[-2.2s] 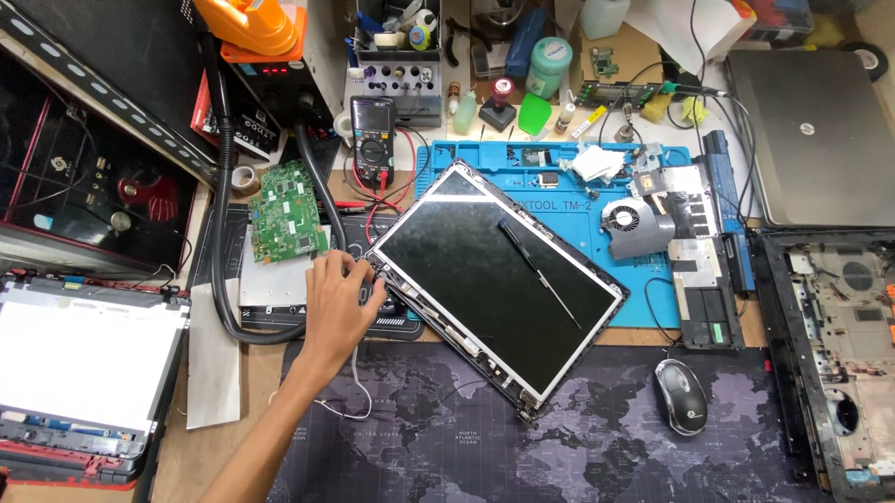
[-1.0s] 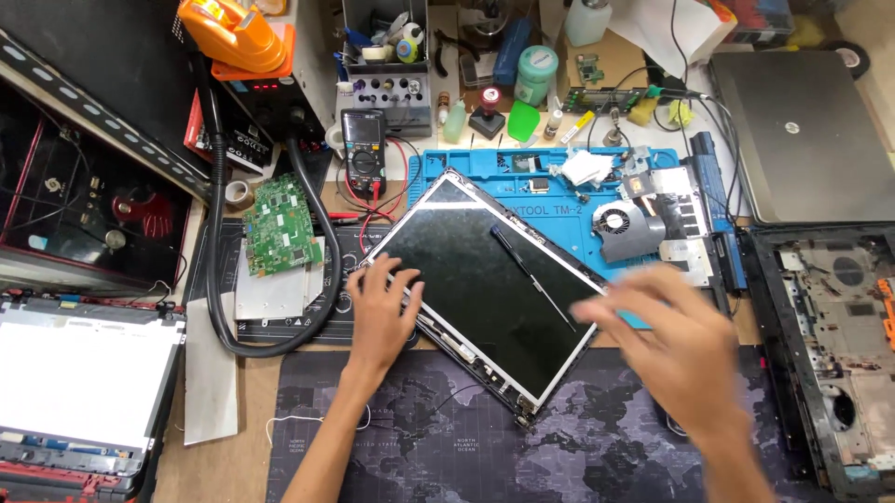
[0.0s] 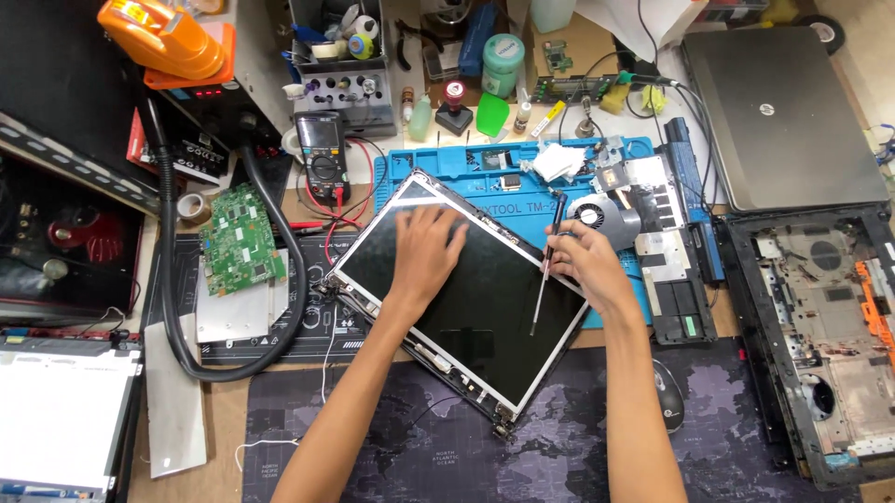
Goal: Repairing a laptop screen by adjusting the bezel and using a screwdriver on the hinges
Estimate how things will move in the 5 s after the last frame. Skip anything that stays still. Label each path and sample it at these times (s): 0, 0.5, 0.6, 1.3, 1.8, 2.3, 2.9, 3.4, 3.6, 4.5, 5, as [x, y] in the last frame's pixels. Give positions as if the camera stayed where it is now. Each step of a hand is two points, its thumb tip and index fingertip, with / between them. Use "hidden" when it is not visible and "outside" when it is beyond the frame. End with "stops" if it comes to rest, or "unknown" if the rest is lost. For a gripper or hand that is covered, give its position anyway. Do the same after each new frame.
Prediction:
long dark-handled screwdriver: [547, 264] [542, 263] [541, 262] [547, 250] [556, 222] [552, 226] [555, 227] [553, 229] stops
left hand: [464, 229]/[464, 221] [487, 184]/[488, 179] [485, 186]/[488, 178] [479, 207]/[475, 214] [479, 256]/[481, 251] [477, 248]/[484, 241] [480, 253]/[490, 247] [478, 256]/[487, 249] [475, 256]/[486, 250] [461, 257]/[455, 235] [331, 262]/[331, 251]
right hand: [546, 242]/[541, 234] [545, 242]/[543, 231] [545, 242]/[543, 232] [558, 225]/[557, 223] [579, 216]/[589, 204] stops

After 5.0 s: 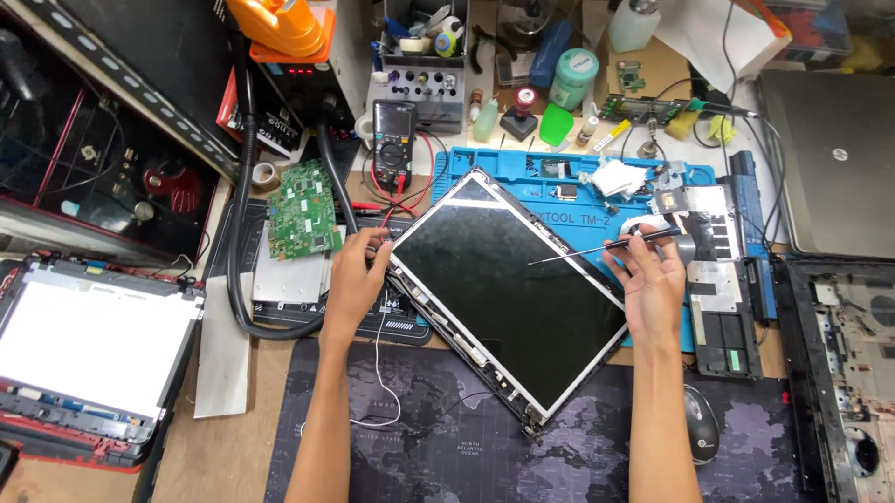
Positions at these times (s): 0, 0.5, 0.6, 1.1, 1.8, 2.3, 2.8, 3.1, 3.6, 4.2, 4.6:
long dark-handled screwdriver: [604, 247] [595, 254] [593, 255] [589, 258] [491, 252] [381, 265] [363, 271] hidden hidden hidden [436, 245]
left hand: [390, 243]/[390, 232] [395, 250]/[396, 240] [396, 254]/[395, 244] [398, 270]/[391, 262] [405, 300]/[383, 278] [395, 299]/[380, 290] [396, 301]/[381, 286] [399, 308]/[379, 285] [399, 309]/[378, 285] [400, 305]/[380, 289] [401, 300]/[382, 285]
right hand: [635, 239]/[643, 228] [622, 241]/[631, 229] [619, 242]/[628, 229] [614, 243]/[622, 230] [507, 245]/[564, 216] [385, 269]/[387, 247] [359, 279]/[354, 262] [349, 274]/[343, 256] [349, 271]/[343, 257] [352, 266]/[344, 264] [418, 249]/[434, 213]

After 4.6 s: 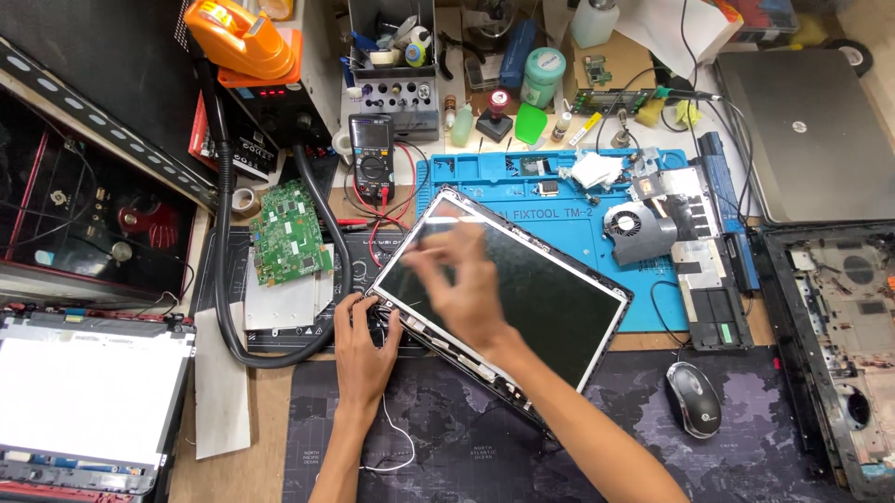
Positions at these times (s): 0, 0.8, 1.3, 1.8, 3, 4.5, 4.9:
long dark-handled screwdriver: [427, 254] [633, 355] [627, 343] [625, 331] [630, 221] stops
left hand: [395, 313]/[374, 299] [418, 277]/[404, 263] [416, 282]/[407, 279] [406, 298]/[399, 300] [496, 239]/[490, 233] [527, 197]/[525, 189] [501, 252]/[495, 253]
right hand: [409, 260]/[422, 223] [642, 319]/[622, 339] [636, 302]/[619, 312] [630, 284]/[617, 302] [641, 217]/[644, 208] stops

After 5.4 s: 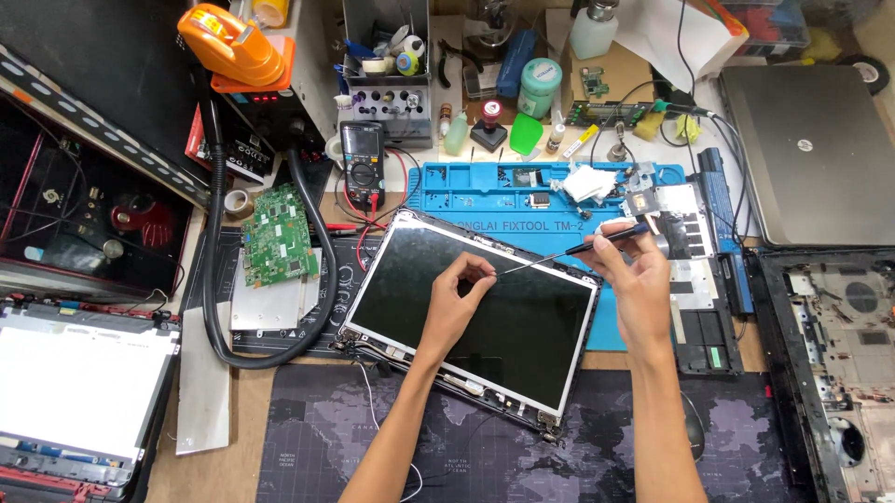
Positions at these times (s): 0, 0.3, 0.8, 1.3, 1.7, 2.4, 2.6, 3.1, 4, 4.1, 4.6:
long dark-handled screwdriver: [573, 251] [571, 251] [569, 252] [569, 251] [569, 251] [688, 265] [677, 273] [664, 272] [644, 257] stops
left hand: [493, 279]/[492, 273] [492, 278]/[496, 272] [491, 277]/[496, 272] [494, 279]/[498, 269] [497, 279]/[497, 266] [552, 316]/[552, 282] [564, 331]/[567, 289] [574, 341]/[569, 287] [581, 352]/[569, 290] [580, 351]/[569, 289] unknown
right hand: [598, 239]/[603, 228] [595, 240]/[601, 228] [593, 237]/[600, 230] [591, 237]/[599, 227] [590, 237]/[601, 226] [709, 257]/[776, 267] [693, 269]/[752, 271] [675, 273]/[725, 265] [644, 254]/[683, 235] [640, 253]/[678, 234] [636, 236]/[680, 232]

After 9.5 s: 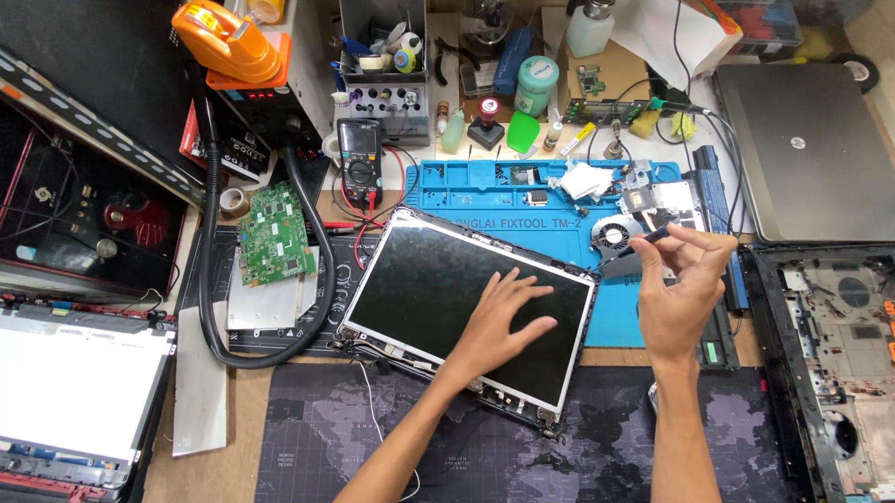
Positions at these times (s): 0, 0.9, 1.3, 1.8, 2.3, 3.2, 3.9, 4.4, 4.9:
long dark-handled screwdriver: [632, 247] [624, 373] [612, 376] [620, 373] [607, 320] [610, 290] [646, 262] [640, 266] [649, 261]
left hand: [554, 327]/[552, 291] [392, 277]/[383, 257] [404, 279]/[395, 261] [399, 287]/[391, 280] [396, 337]/[391, 326] [398, 357]/[388, 330] [497, 228]/[497, 219] [514, 192]/[520, 190] [516, 192]/[528, 185]
right hand: [641, 237]/[676, 232] [612, 297]/[602, 318] [591, 311]/[586, 343] [602, 299]/[597, 331] [585, 246]/[580, 275] [607, 215]/[588, 241] [684, 232]/[655, 276] [667, 237]/[646, 283] [676, 231]/[650, 279]

